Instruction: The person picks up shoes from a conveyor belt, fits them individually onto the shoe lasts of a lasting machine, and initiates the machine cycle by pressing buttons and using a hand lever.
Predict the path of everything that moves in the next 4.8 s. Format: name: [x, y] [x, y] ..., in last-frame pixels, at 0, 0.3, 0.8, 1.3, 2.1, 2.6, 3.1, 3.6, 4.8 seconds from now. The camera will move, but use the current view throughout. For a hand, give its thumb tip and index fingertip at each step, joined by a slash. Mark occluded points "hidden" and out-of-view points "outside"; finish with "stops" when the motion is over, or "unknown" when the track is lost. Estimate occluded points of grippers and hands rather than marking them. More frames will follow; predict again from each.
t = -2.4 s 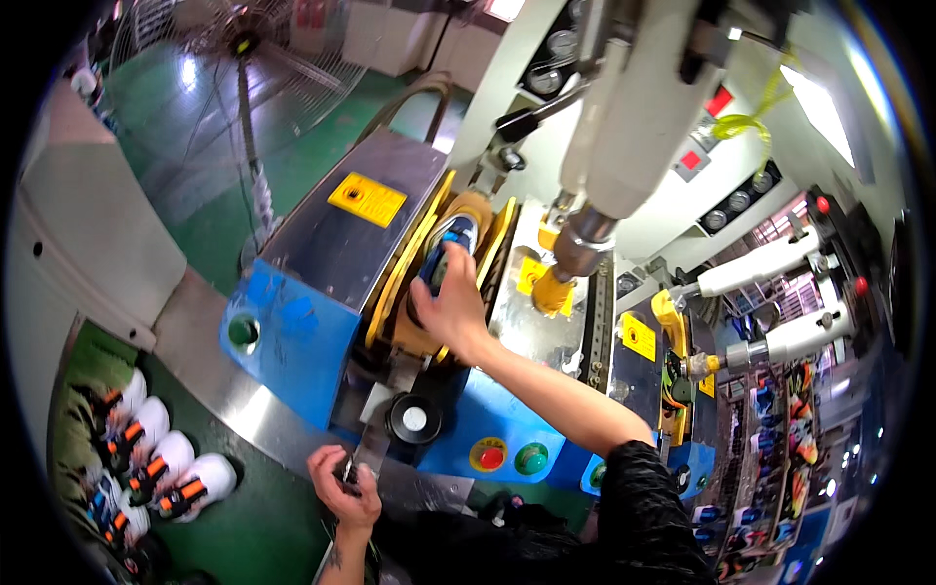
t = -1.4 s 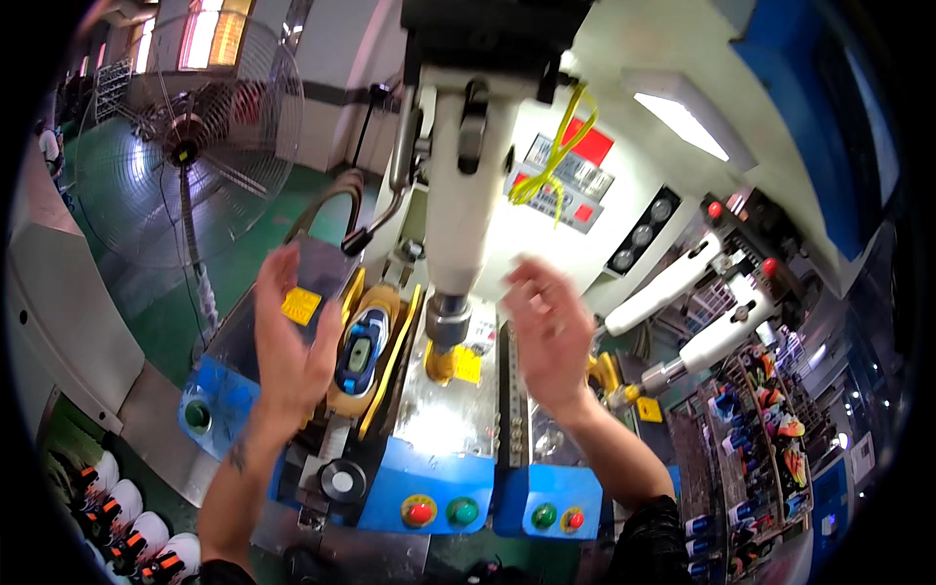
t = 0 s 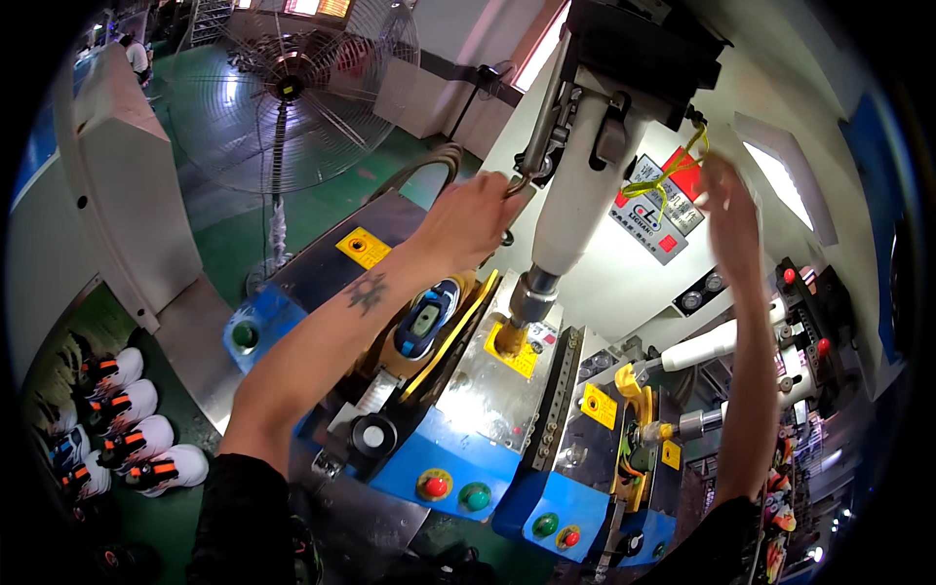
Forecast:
black and green sneaker: hidden [297, 547] [289, 543] outside hidden hidden hidden hidden hidden
black and green sneaker: [129, 562] [129, 562] [129, 562] [129, 562] hidden outside [649, 565] [662, 523] [656, 460]
black and green sneaker: [638, 450] [638, 450] [638, 450] [638, 450] [638, 450] [638, 450] [614, 440] [650, 509] outside
left hand: [506, 204]/[489, 197] [282, 488]/[254, 466] [309, 569]/[274, 538] outside unknown
right hand: [699, 173]/[693, 169] [471, 505]/[491, 467] outside outside/[190, 563] unknown

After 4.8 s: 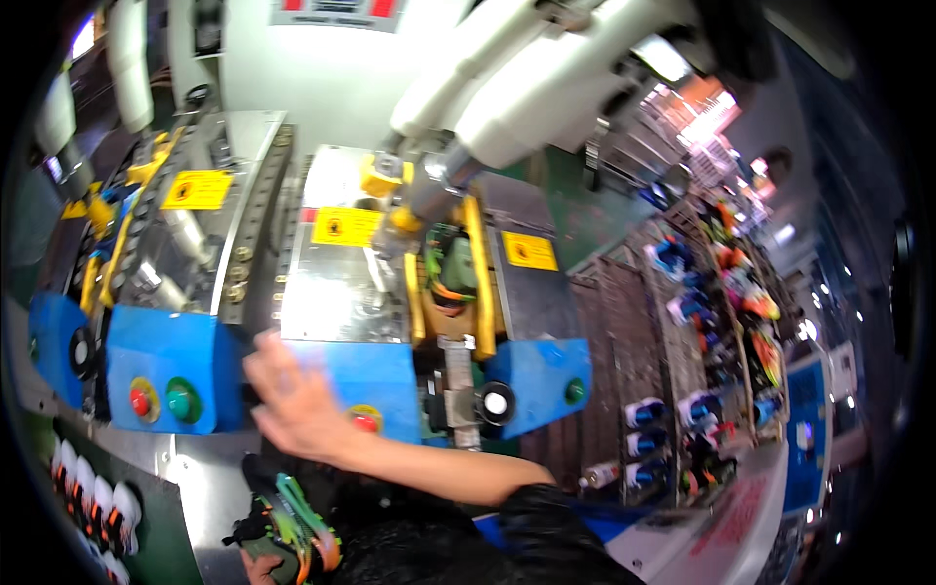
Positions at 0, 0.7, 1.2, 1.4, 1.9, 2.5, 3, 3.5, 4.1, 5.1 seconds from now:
black and green sneaker: [290, 524] outside outside outside outside outside hidden hidden hidden hidden
white and orange sneaker: [120, 519] [120, 519] [120, 519] [120, 519] [120, 519] [120, 519] [120, 519] [120, 519] hidden [165, 471]
left hand: [274, 556]/[261, 533] outside outside outside outside unknown
right hand: [277, 404]/[274, 353] [290, 521]/[274, 512] outside/[221, 574] outside/[204, 574] outside unknown

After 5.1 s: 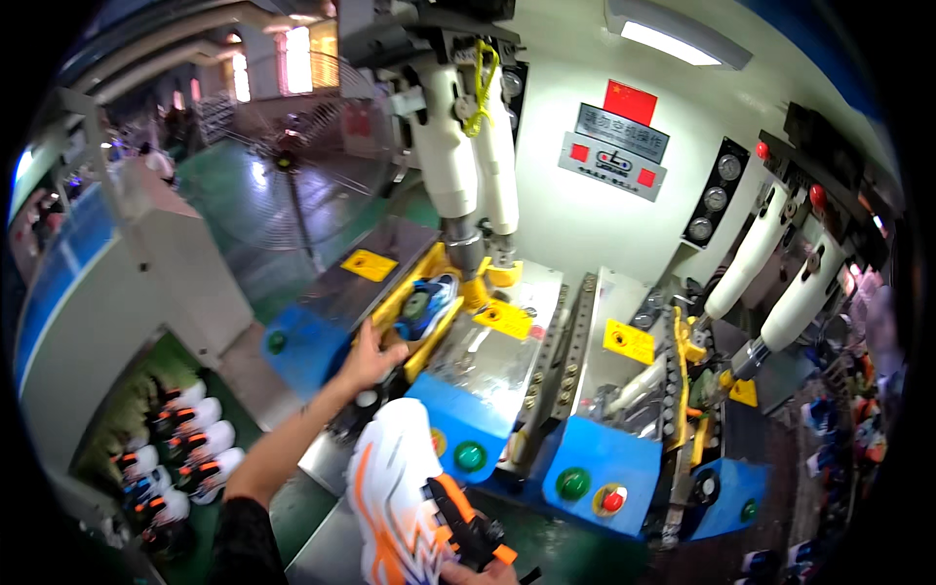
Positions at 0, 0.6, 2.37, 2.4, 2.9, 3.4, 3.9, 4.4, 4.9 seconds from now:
blue and white sneaker: [424, 307] [368, 293] [301, 394] stops
white and orange sneaker: [417, 497] [447, 425] [420, 320] [423, 322] [441, 318] [425, 310] stops
metal clamp adjustment handle: hidden hidden [340, 464] [339, 462] [338, 454] [335, 453] [333, 447] [337, 432] [337, 432]
left hand: [399, 353]/[368, 323] [332, 323]/[334, 309] [349, 474]/[333, 448] [349, 473]/[333, 447] [352, 462]/[338, 440] [348, 459]/[329, 433] [348, 452]/[330, 434] [318, 419]/[304, 401] [418, 192]/[407, 189]
right hand: [437, 561]/[448, 530] [429, 421]/[438, 416] [393, 320]/[426, 300] [398, 319]/[433, 303] [423, 311]/[456, 296] [406, 313]/[436, 297] [321, 404]/[315, 377] [391, 391]/[382, 376] [514, 71]/[526, 69]

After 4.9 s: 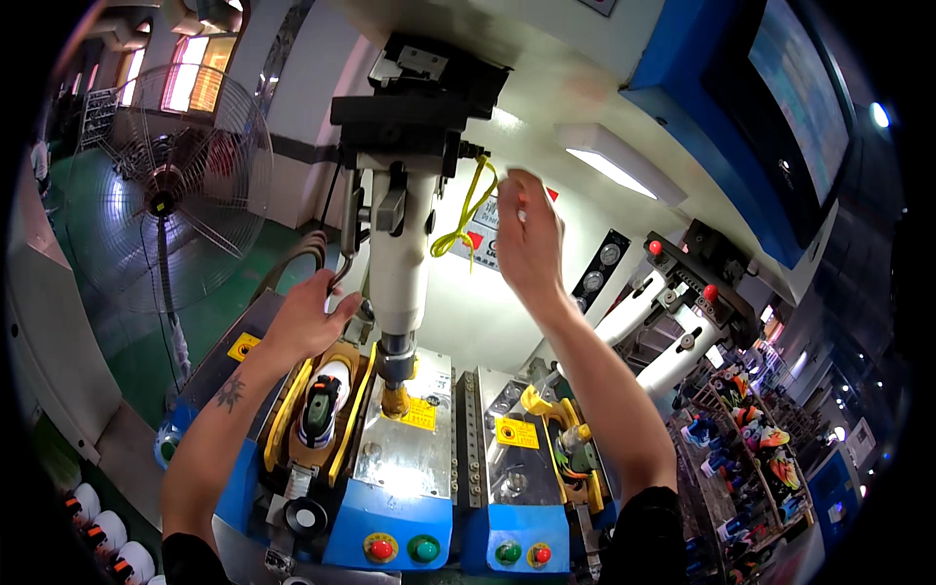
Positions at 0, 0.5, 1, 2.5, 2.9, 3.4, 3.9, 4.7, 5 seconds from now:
left hand: [351, 295]/[330, 285] [360, 261]/[345, 279] [358, 267]/[344, 284] unknown
right hand: [499, 192]/[502, 187] [488, 150]/[485, 155] [501, 140]/[503, 169] outside unknown

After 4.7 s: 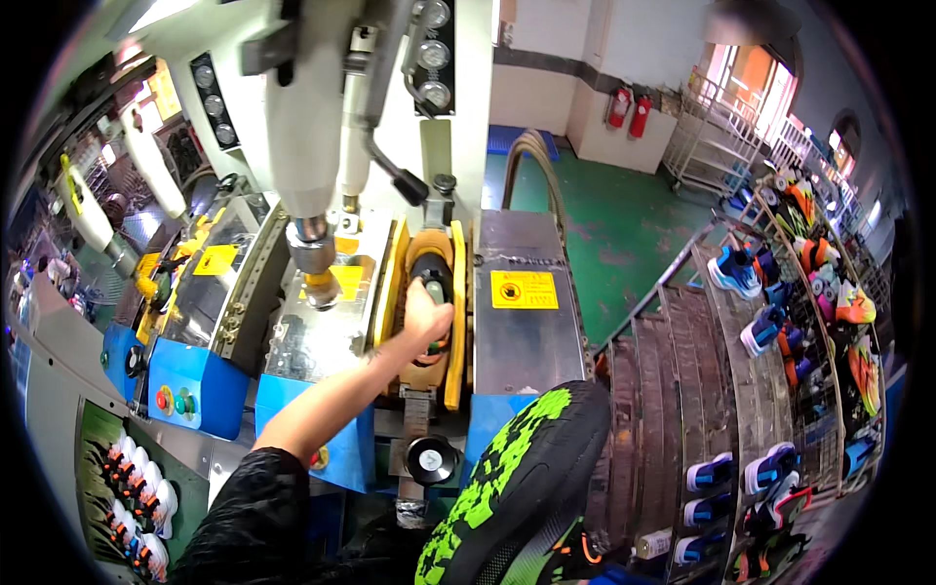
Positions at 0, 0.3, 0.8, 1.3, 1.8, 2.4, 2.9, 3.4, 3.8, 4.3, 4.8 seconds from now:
black and green sneaker: [429, 300] [411, 303] [259, 534] [265, 520] [258, 521] [230, 569] [197, 563] hidden hidden hidden hidden
black and green sneaker: [519, 490] [512, 497] [438, 314] [418, 316] [406, 311] stops
black and green sneaker: outside outside outside outside outside outside outside [192, 566] hidden hidden hidden
left hand: [438, 305]/[424, 286] [402, 312]/[413, 287] [242, 566]/[244, 554] [249, 549]/[247, 535] [238, 545]/[239, 524] outside outside [166, 580]/[166, 556] unknown
right hand: [545, 568]/[564, 521] [543, 554]/[563, 505] [443, 295]/[459, 272] [420, 311]/[442, 279] [244, 428]/[237, 403] [265, 544]/[254, 521] [207, 571]/[209, 549] unknown

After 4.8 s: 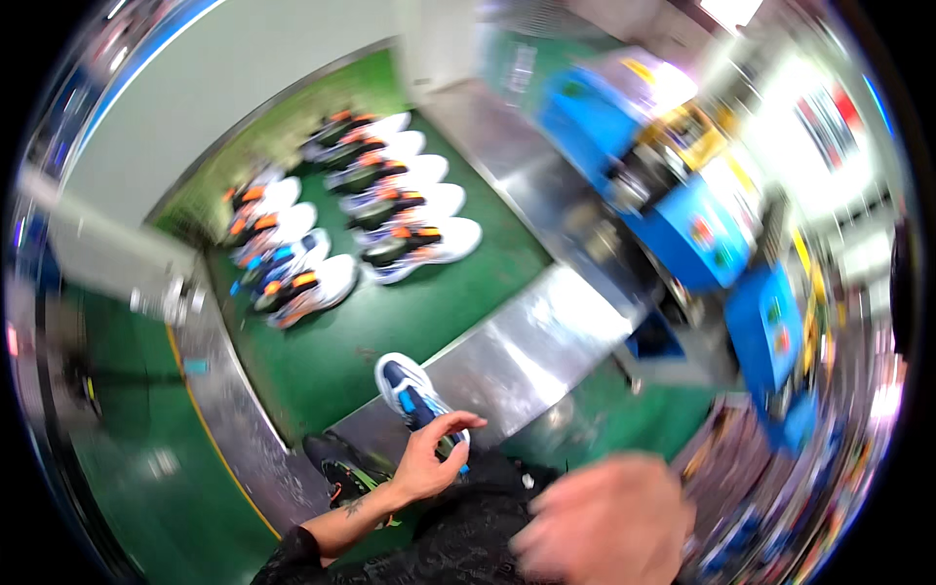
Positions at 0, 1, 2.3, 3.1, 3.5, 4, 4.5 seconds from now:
white and orange sneaker: hidden [729, 135] [633, 87] [580, 240] [581, 258] [592, 285] [506, 375]
white and orange sneaker: [421, 249] [396, 332] [688, 163] [677, 142] [674, 139] [699, 134] [699, 134]
left hand: [457, 444]/[465, 418] [457, 391]/[450, 317] [564, 108]/[556, 104] [538, 284]/[512, 279] [559, 321]/[550, 278] [579, 310]/[563, 300] [525, 385]/[486, 380]
right hand: [517, 454]/[528, 375] [503, 430]/[514, 329] [713, 167]/[703, 175] [678, 126]/[696, 127] [671, 131]/[688, 133] [698, 276]/[715, 239] [624, 420]/[614, 404]

